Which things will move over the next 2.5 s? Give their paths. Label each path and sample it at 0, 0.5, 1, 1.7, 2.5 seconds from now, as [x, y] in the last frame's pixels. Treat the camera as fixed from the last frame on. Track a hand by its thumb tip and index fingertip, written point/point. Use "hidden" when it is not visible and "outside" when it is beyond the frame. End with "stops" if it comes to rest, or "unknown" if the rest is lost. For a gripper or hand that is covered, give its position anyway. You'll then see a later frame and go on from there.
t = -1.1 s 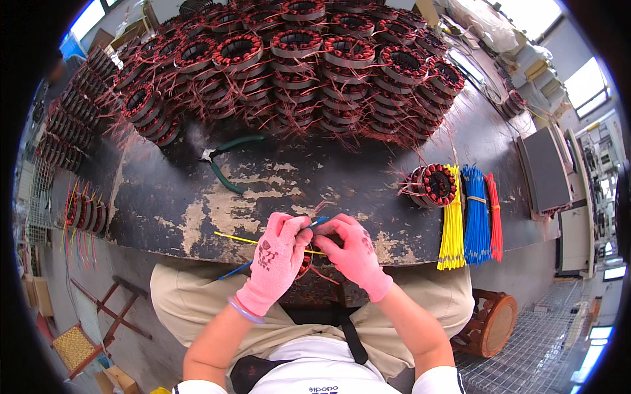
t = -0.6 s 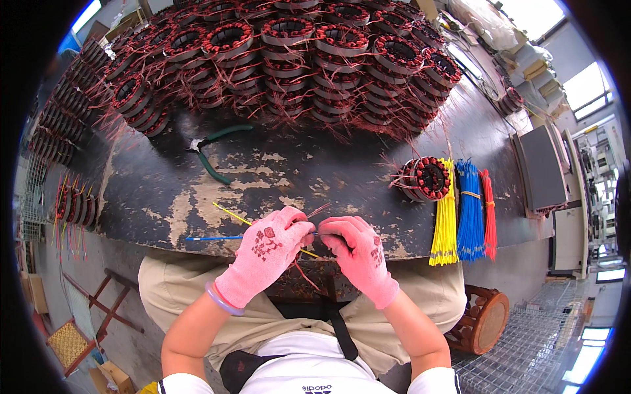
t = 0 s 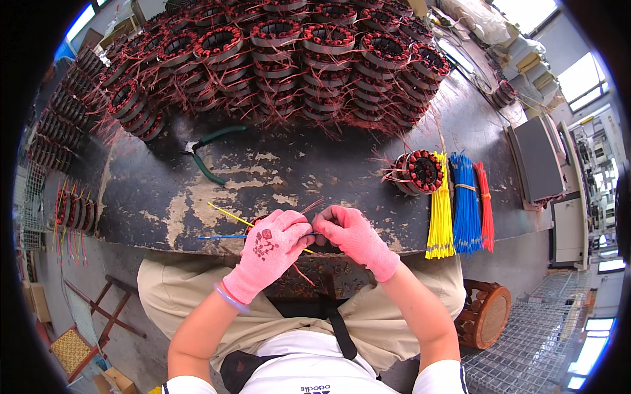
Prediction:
right hand: [314, 230]/[315, 227] [324, 240]/[315, 219] [327, 243]/[322, 229] [320, 245]/[316, 246] [323, 242]/[323, 232]

